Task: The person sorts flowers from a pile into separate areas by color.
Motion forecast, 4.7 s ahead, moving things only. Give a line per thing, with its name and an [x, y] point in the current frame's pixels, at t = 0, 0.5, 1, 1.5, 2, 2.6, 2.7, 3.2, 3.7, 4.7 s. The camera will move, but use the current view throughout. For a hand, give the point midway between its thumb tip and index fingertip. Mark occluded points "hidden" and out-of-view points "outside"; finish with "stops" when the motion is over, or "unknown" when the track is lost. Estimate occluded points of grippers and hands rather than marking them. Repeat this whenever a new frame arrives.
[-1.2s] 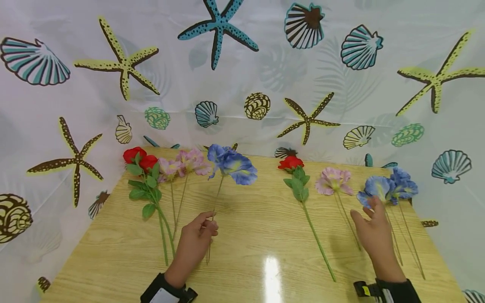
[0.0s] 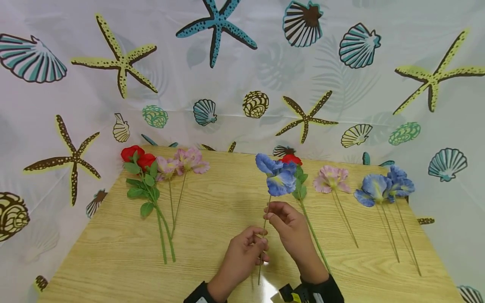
blue artificial flower: [273, 189] [278, 191] [297, 194] [341, 197] [378, 198] [410, 178] [416, 177] [414, 188] stops
pink artificial flower: [186, 172] [186, 172] [186, 172] [186, 172] [186, 172] [186, 172] [186, 172] [187, 172] [190, 170] [212, 160]
left hand: [268, 233] [270, 238] [260, 234] [228, 225] [197, 221] [193, 217] [192, 217] [181, 216] [183, 216] [206, 215]
right hand: [268, 207] [270, 209] [290, 208] [332, 209] [367, 208] [405, 196] [412, 195] [412, 204] [412, 207] [380, 197]

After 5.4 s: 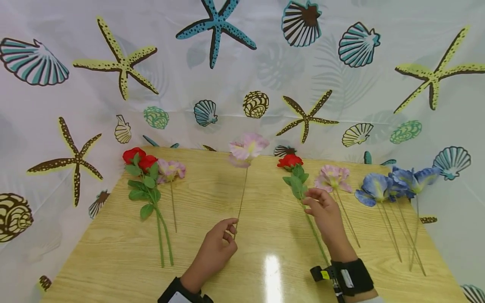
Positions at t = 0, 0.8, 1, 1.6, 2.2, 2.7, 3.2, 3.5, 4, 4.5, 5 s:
pink artificial flower: [247, 164] [274, 172] [278, 174] [283, 174] [311, 173] [340, 173] [355, 167] [354, 173] [351, 179] stops
pink artificial flower: [171, 181] [171, 181] [171, 181] [171, 181] [171, 181] [171, 181] [171, 181] [171, 181] [174, 179] [185, 175] [205, 171]
left hand: [236, 227] [259, 241] [261, 243] [262, 242] [229, 221] [191, 205] [185, 204] [182, 205] [178, 209] [183, 203] [204, 204]
right hand: [305, 191] [270, 202] [270, 203] [273, 202] [301, 198] [338, 193] [357, 189] [357, 193] [352, 198] [356, 195] [355, 194]

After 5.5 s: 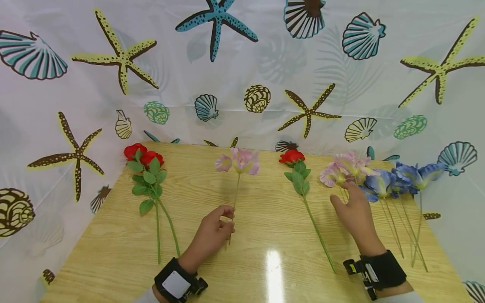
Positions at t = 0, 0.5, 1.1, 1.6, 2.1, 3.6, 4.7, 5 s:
pink artificial flower: [239, 173] [253, 175] [267, 179] [268, 186] [286, 179] [366, 172] [368, 175] [368, 175]
red rose with leafy stem: [149, 182] [149, 182] [149, 182] [149, 182] [149, 182] [149, 182] [159, 177] [155, 170]
left hand: [236, 213] [254, 222] [266, 229] [266, 233] [257, 225] [172, 224] [174, 217] [171, 213]
right hand: [333, 186] [290, 192] [270, 199] [266, 205] [283, 198] [367, 183] [366, 188] [365, 190]

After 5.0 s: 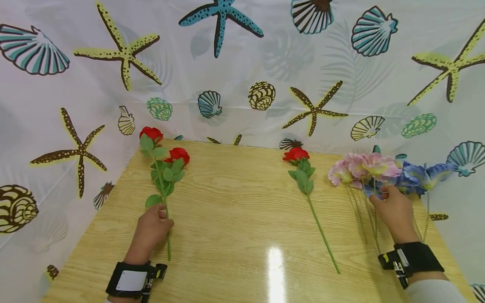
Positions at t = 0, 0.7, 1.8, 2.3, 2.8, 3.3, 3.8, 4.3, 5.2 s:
red rose with leafy stem: [158, 167] [207, 158] [271, 160] [276, 166] [290, 167] [322, 170] [320, 180] [316, 184] [317, 184]
left hand: [174, 210] [210, 215] [257, 230] [262, 235] [254, 227] [199, 209] [163, 215] [160, 220] [163, 219]
right hand: [371, 190] [342, 189] [268, 191] [271, 193] [287, 190] [324, 188] [324, 196] [318, 202] [322, 201]

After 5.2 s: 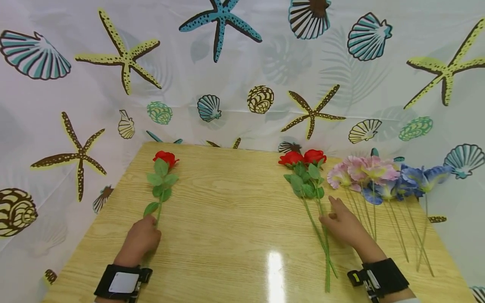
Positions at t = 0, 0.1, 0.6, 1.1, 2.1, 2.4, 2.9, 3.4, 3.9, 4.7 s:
red rose with leafy stem: [162, 187] [165, 186] [183, 179] [208, 177] [252, 195] [261, 195] [255, 192] [260, 191] [263, 189] [265, 186]
left hand: [163, 222] [166, 221] [185, 219] [210, 221] [257, 245] [260, 247] stops
right hand: [321, 203] [322, 203] [327, 202] [328, 203] [259, 222] [253, 231] [255, 233] [258, 227] [260, 223] [262, 217]

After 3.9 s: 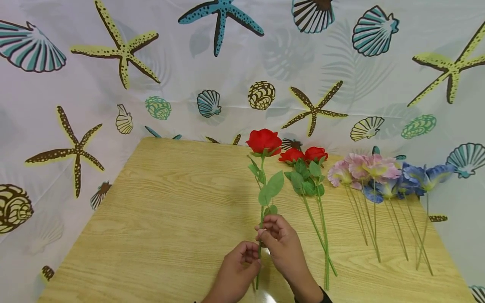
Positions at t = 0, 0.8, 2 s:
red rose with leafy stem: [264, 187] [266, 184] [311, 171]
left hand: [262, 249] [261, 247] [208, 219]
right hand: [260, 221] [262, 216] [314, 199]

